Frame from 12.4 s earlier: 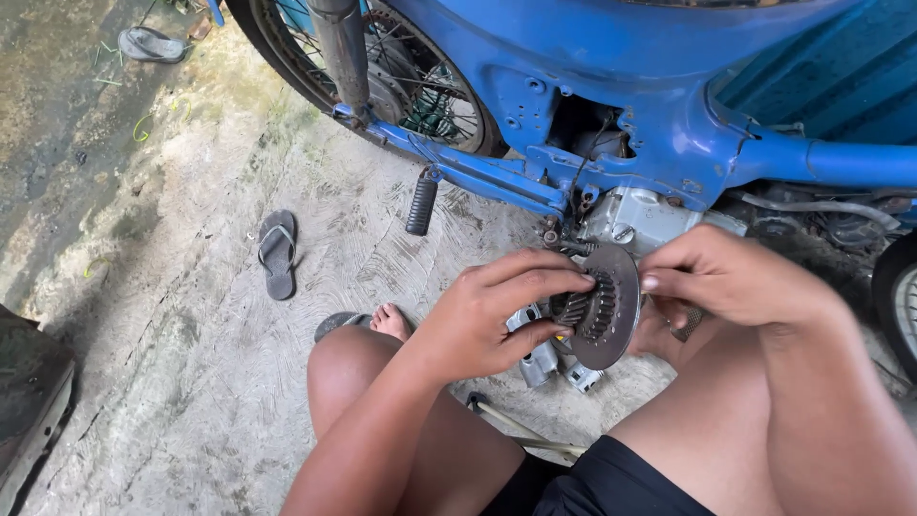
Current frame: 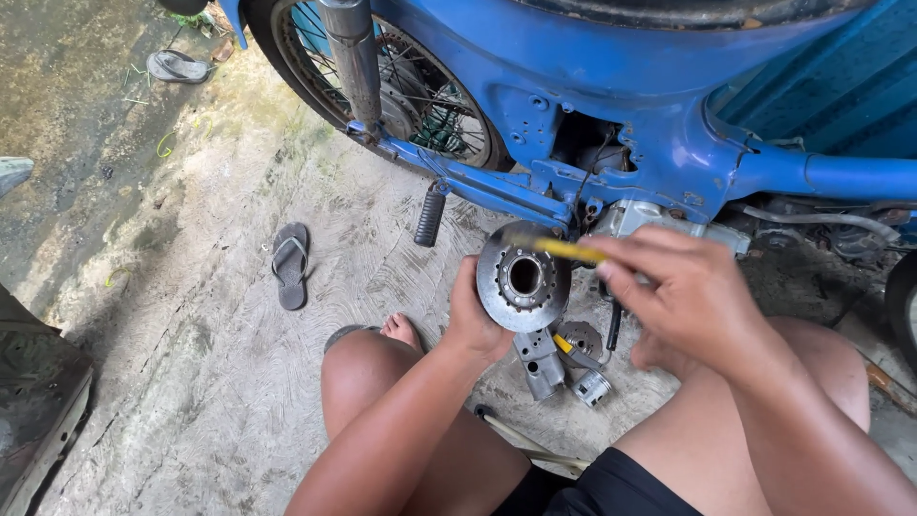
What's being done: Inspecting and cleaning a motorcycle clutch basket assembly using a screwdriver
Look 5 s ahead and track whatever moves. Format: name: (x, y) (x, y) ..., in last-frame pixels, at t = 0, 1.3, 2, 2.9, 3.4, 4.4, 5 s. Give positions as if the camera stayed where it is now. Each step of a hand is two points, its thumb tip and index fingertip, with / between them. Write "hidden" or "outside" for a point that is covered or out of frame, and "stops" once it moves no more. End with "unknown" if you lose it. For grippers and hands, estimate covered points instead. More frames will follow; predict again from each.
yellow-handled brush tool: (570, 251) (542, 309) (541, 304) (555, 280) (556, 294) (557, 286) (574, 249)
left hand: (477, 259)/(508, 259) (478, 257)/(520, 251) (477, 256)/(526, 247) (479, 256)/(537, 243) (482, 256)/(536, 240) (480, 255)/(524, 241) (478, 253)/(518, 241)
right hand: (599, 287)/(573, 264) (591, 306)/(565, 279) (589, 302)/(565, 279) (595, 306)/(568, 283) (605, 306)/(576, 282) (605, 297)/(575, 273) (609, 281)/(587, 255)

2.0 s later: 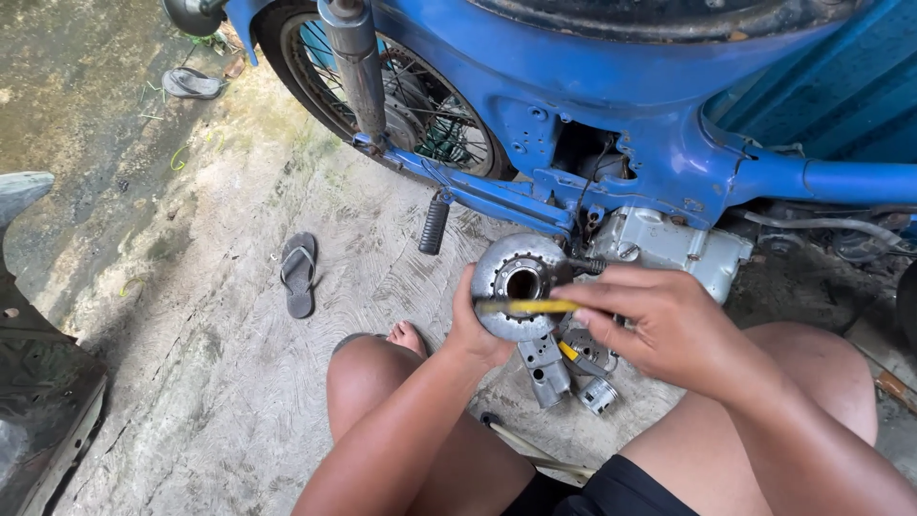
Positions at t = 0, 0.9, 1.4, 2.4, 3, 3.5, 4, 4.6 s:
round metal clutch hub with gear: (523, 287) (527, 288) (530, 283) (529, 280) (526, 278) (524, 273) (510, 265) (502, 259)
yellow-handled brush tool: (542, 305) (554, 281) (556, 295) (557, 287) (573, 251) (572, 247) (560, 296) (576, 292)
left hand: (479, 260)/(528, 251) (481, 259)/(538, 247) (485, 259)/(538, 243) (482, 258)/(526, 245) (480, 257)/(520, 245) (477, 258)/(512, 246) (473, 257)/(504, 247) (468, 257)/(495, 249)
right hand: (589, 303)/(565, 280) (594, 306)/(567, 284) (604, 306)/(575, 283) (604, 298)/(575, 274) (608, 282)/(586, 257) (605, 275)/(586, 250) (602, 316)/(578, 297) (613, 311)/(594, 291)

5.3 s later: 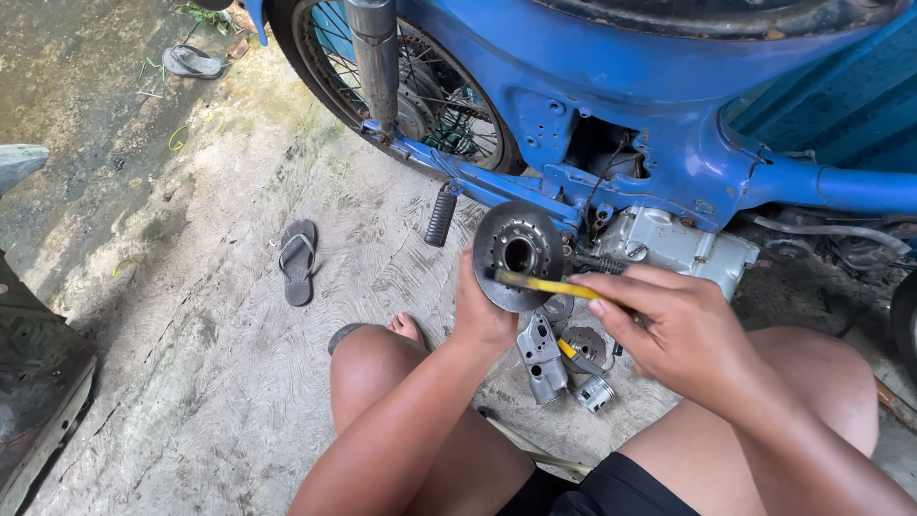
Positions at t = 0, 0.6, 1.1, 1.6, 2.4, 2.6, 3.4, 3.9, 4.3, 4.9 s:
round metal clutch hub with gear: (517, 255) (511, 253) (523, 261) (525, 261) (531, 267) (536, 269) (533, 272) (543, 271) (540, 280) (508, 257)
yellow-handled brush tool: (560, 288) (570, 294) (560, 269) (554, 271) (584, 247) (574, 267) (584, 249) (588, 252) (565, 298) (565, 297)
left hand: (476, 248)/(500, 243) (470, 248)/(487, 244) (478, 253)/(498, 251) (482, 252)/(508, 251) (489, 253)/(521, 257) (497, 243)/(545, 233) (498, 241)/(542, 229) (506, 247)/(557, 242) (503, 248)/(554, 240) (460, 260)/(492, 252)
right hand: (603, 307)/(581, 276) (608, 311)/(587, 288) (598, 280)/(581, 250) (595, 284)/(578, 252) (616, 278)/(601, 248) (615, 281)/(598, 255) (612, 282)/(596, 252) (617, 284)/(602, 251) (609, 303)/(590, 275) (611, 315)/(592, 287)

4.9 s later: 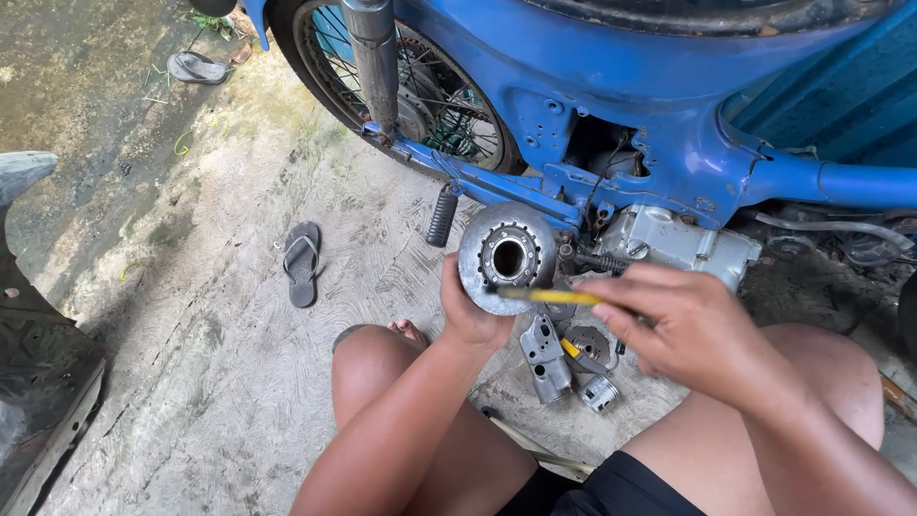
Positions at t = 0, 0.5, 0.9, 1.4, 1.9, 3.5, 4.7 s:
round metal clutch hub with gear: (507, 258) (498, 257) (503, 260) (500, 264) (508, 261) (509, 277) hidden
yellow-handled brush tool: (562, 297) (581, 259) (569, 296) (568, 302) (588, 271) (595, 267) (580, 244)
left hand: (459, 261)/(491, 253) (453, 269)/(483, 259) (455, 275)/(483, 264) (458, 275)/(484, 263) (466, 287)/(488, 274) (515, 259)/(534, 235) unknown
right hand: (608, 314)/(588, 287) (615, 288)/(599, 262) (619, 299)/(603, 277) (614, 306)/(597, 284) (627, 294)/(604, 269) (637, 279)/(617, 258) (612, 267)/(601, 233)

